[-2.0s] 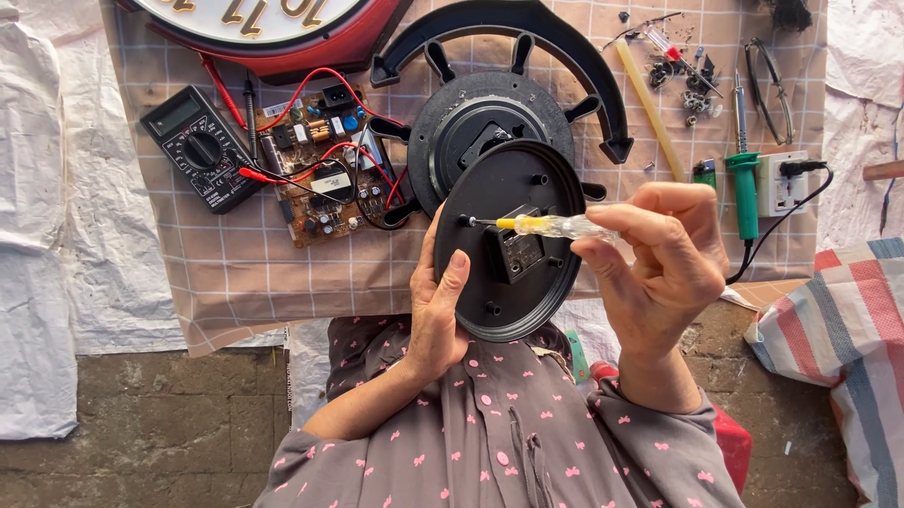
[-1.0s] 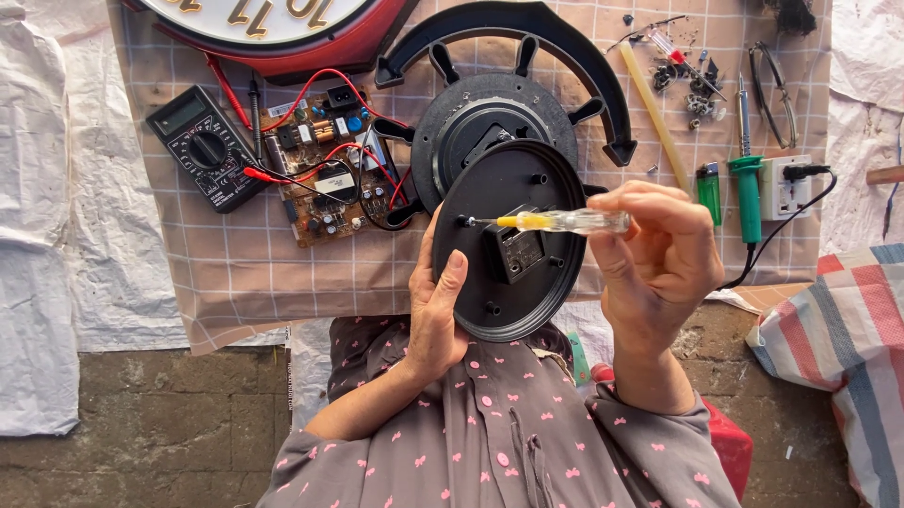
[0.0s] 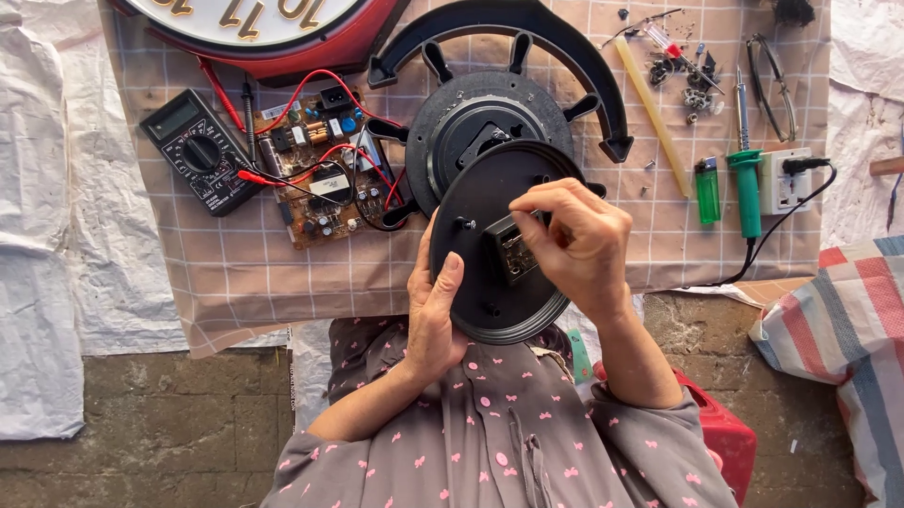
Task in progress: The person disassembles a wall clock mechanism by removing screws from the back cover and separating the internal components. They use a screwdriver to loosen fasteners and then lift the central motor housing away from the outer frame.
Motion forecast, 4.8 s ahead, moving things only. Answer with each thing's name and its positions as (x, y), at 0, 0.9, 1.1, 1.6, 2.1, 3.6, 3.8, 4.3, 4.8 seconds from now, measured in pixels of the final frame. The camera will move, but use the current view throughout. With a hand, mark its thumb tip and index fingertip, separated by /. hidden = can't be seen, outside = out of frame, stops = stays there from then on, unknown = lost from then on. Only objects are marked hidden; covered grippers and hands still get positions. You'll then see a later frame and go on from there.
clear and yellow tester screwdriver: hidden hidden hidden hidden hidden (684, 270) (667, 268) (642, 291) (630, 284)
round black clock cover with movement box: (506, 243) (527, 247) (514, 237) (455, 211) (274, 160) (264, 40) stops
stepped black housing plate: (489, 134) (489, 134) (489, 134) (489, 134) (489, 134) (489, 134) (489, 134) (489, 134) (494, 160)
small silver screw: (470, 223) hidden hidden hidden (671, 187) stops
left hand: (456, 255)/(444, 207) (465, 252)/(463, 212) (437, 245)/(440, 214) (366, 236)/(379, 210) (171, 229)/(193, 178) (390, 132)/(436, 159) (526, 430)/(581, 441) (512, 278)/(531, 212) (502, 237)/(497, 178)
right hand: (514, 208)/(512, 204) (606, 185)/(609, 196) (683, 178)/(696, 184) (668, 184)/(677, 185) (736, 166)/(733, 156) (668, 240)/(663, 231) (646, 238)/(642, 229) (625, 263)/(621, 254) (609, 258)/(606, 247)

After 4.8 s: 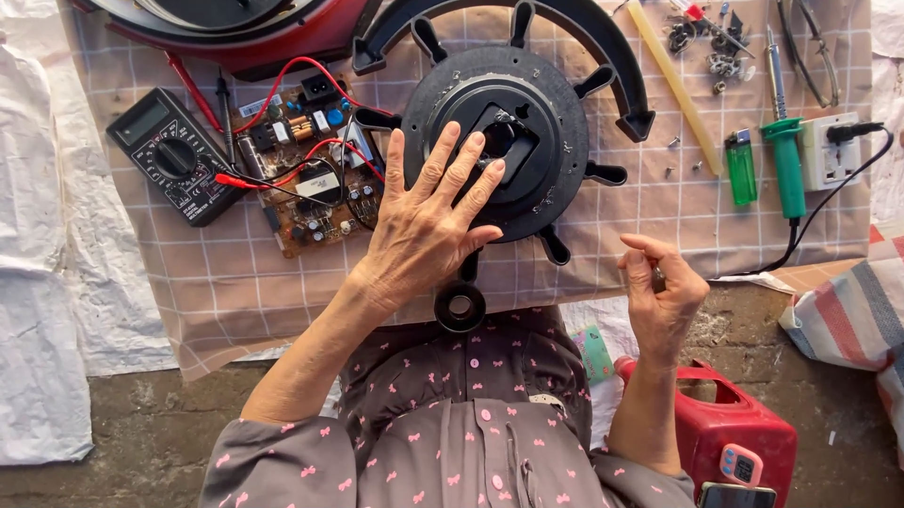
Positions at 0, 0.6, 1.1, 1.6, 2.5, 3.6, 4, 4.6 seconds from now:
clear and yellow tester screwdriver: (658, 278) (607, 245) (618, 260) (617, 242) (622, 235) (621, 246) (619, 246) (615, 252)
left hand: (509, 231)/(500, 164) (503, 190)/(489, 157) (528, 177)/(500, 161) (462, 178)/(444, 104) (436, 194)/(393, 97) (412, 138)/(406, 105) (434, 162)/(406, 102) (438, 175)/(410, 108)
right hand: (633, 249)/(628, 237) (572, 209)/(563, 205) (586, 224)/(575, 219) (568, 217)/(580, 194) (599, 178)/(614, 145) (623, 184)/(626, 150) (622, 186)/(626, 151) (613, 193)/(616, 160)

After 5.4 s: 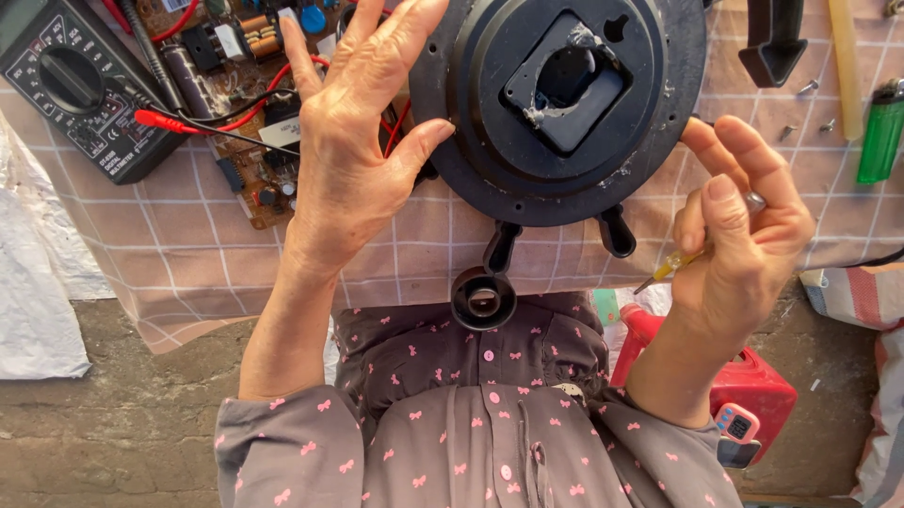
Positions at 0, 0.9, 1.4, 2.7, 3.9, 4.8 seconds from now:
clear and yellow tester screwdriver: (695, 247) hidden hidden hidden hidden (745, 210)
stepped black housing plate: (559, 82) (562, 79) (600, 97) (596, 95) (612, 117) (608, 101)
black anchor and ship wheel frame: (554, 80) (557, 79) (595, 89) (597, 77) (601, 122) (599, 103)
left hand: (457, 132)/(436, 7) (463, 126)/outside (501, 183)/(491, 78) (536, 205)/(483, 103) (538, 211)/(483, 86) (539, 212)/(496, 97)
right hand: (717, 179)/(725, 129) (590, 256)/(639, 209) (679, 209)/(702, 195) (651, 205)/(728, 124) (674, 214)/(741, 112) (659, 206)/(752, 110)

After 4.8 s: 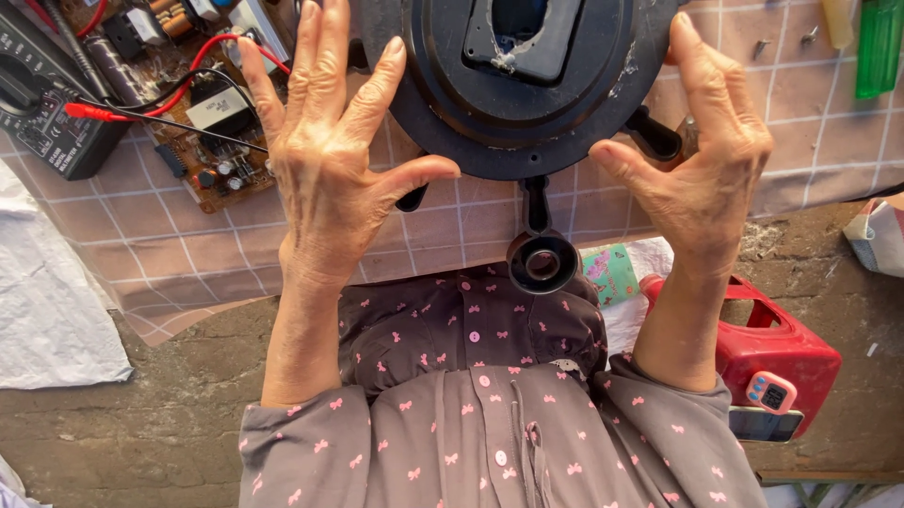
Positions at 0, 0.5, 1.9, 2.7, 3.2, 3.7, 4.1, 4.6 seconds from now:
black anchor and ship wheel frame: (520, 40) (519, 21) stops
small silver screw: outside outside outside (639, 141) (541, 155) hidden hidden hidden
left hand: (461, 164)/(406, 46) (475, 175)/(405, 54) (475, 172)/(443, 17) (500, 166)/(508, 56) (498, 173)/(505, 58) (500, 175)/(504, 57) (506, 170)/(504, 52) (506, 169)/(504, 54)
right hand: (593, 143)/(684, 19) (588, 139)/(675, 25) outside (636, 131)/(659, 135) (551, 147)/(549, 154) (528, 151)/(520, 160) stops

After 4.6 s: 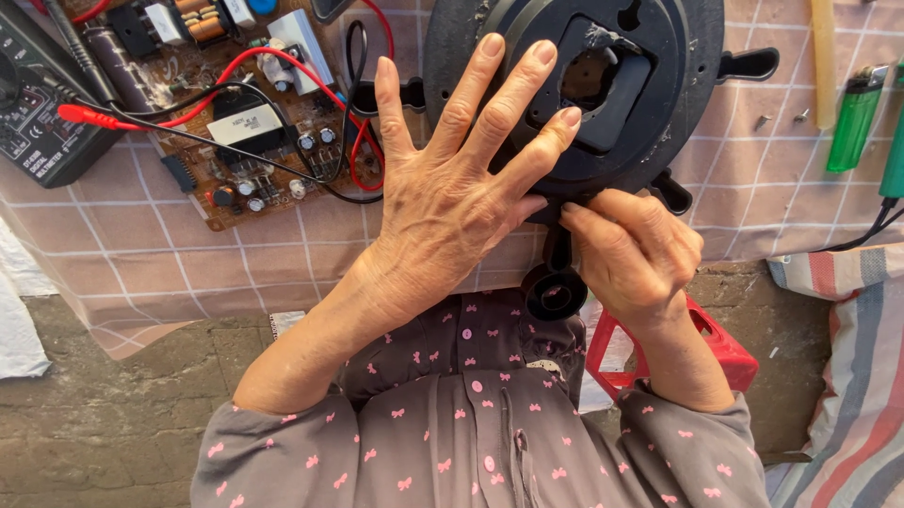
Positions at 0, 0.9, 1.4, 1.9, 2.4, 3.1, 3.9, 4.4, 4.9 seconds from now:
clear and yellow tester screwdriver: hidden (669, 273) (627, 254) (683, 277) (654, 277) (638, 250) (655, 253) (659, 246) (654, 273)
right hand: (581, 205)/(567, 209) (816, 361)/(789, 362) (663, 321)/(673, 310) (703, 306)/(736, 279) (676, 313)/(671, 259) (666, 267)/(656, 235) (621, 287)/(702, 266) (642, 270)/(718, 254) (608, 295)/(647, 259)

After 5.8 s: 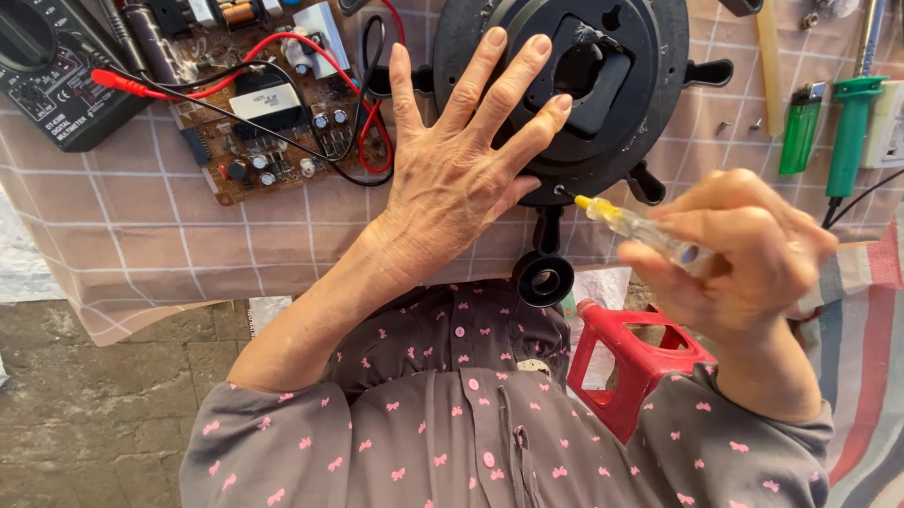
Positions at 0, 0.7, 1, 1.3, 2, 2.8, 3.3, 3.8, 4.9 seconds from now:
clear and yellow tester screwdriver: (636, 229) (654, 201) (779, 201) (734, 151) (725, 208) (714, 207) (710, 214) (707, 214) (723, 216)
stepped black housing plate: (562, 78) (564, 76) (567, 76) (582, 78) (579, 87) (568, 113) (559, 115) stops
left hand: (529, 190)/(561, 102) (528, 189)/(562, 100) (531, 191)/(571, 101) (505, 116)/(468, 27) (464, 77)/(445, 56) (462, 51)/(415, 79) unknown
right hand: (621, 262)/(671, 228) (664, 232)/(702, 191) (877, 169)/(849, 162) (689, 122)/(704, 87) (722, 149)/(697, 112) (707, 140)/(705, 136) (713, 138)/(746, 158) (709, 141)/(755, 151) (714, 151)/(722, 150)

